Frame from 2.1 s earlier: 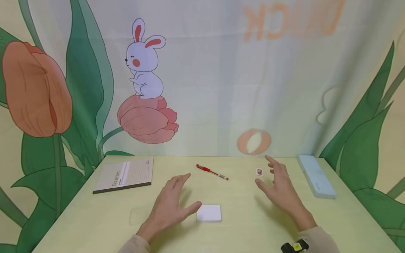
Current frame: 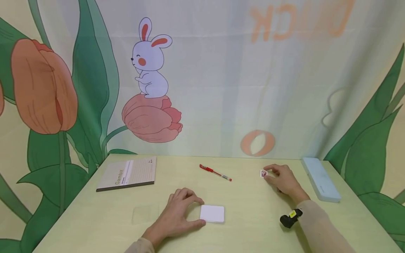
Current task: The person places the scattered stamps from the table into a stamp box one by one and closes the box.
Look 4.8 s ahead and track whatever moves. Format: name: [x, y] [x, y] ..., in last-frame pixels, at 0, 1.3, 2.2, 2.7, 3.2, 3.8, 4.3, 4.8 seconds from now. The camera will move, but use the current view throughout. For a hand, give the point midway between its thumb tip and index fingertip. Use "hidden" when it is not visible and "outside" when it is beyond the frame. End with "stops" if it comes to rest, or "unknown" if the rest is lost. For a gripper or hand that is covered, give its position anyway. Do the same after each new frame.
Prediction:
white stamp with red picture: [264, 174] [252, 175] [209, 209] [208, 211] stops
right hand: [260, 170] [248, 167] [210, 197] [209, 200] [206, 205] [209, 195] [238, 167] [259, 156]

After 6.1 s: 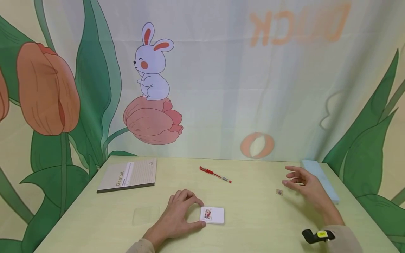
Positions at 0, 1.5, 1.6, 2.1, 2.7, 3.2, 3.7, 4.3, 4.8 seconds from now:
small tan stamp: [280, 192] [279, 191] [279, 191] [280, 191] [278, 187] [270, 179] [262, 176] [245, 185] [228, 202]
right hand: [279, 170] [271, 185] [271, 185] [272, 184] [271, 180] [264, 173] [257, 171] [240, 180] [226, 195]

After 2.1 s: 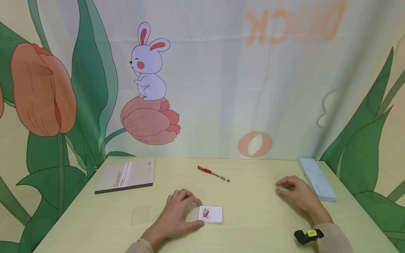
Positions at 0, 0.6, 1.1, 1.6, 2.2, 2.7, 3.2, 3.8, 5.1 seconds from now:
small tan stamp: [277, 189] [276, 186] [268, 178] [260, 175] [243, 184] [226, 201] [219, 211] stops
right hand: [269, 183] [269, 179] [262, 172] [255, 170] [238, 179] [224, 194] [218, 204] stops

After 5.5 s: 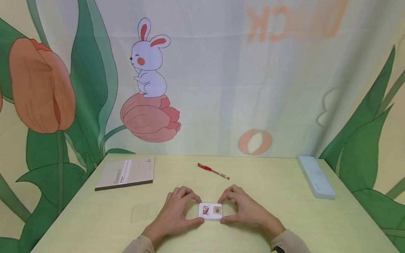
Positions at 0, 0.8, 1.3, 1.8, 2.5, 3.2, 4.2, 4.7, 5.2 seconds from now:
clear plastic box lid: [144, 212] [144, 212] [144, 212] [144, 212] [147, 215] [175, 202] [206, 206] [210, 208] [211, 209]
left hand: [203, 204] [179, 182] [158, 197] [150, 206] [151, 211] [176, 197] [202, 200] [207, 203] [208, 203]

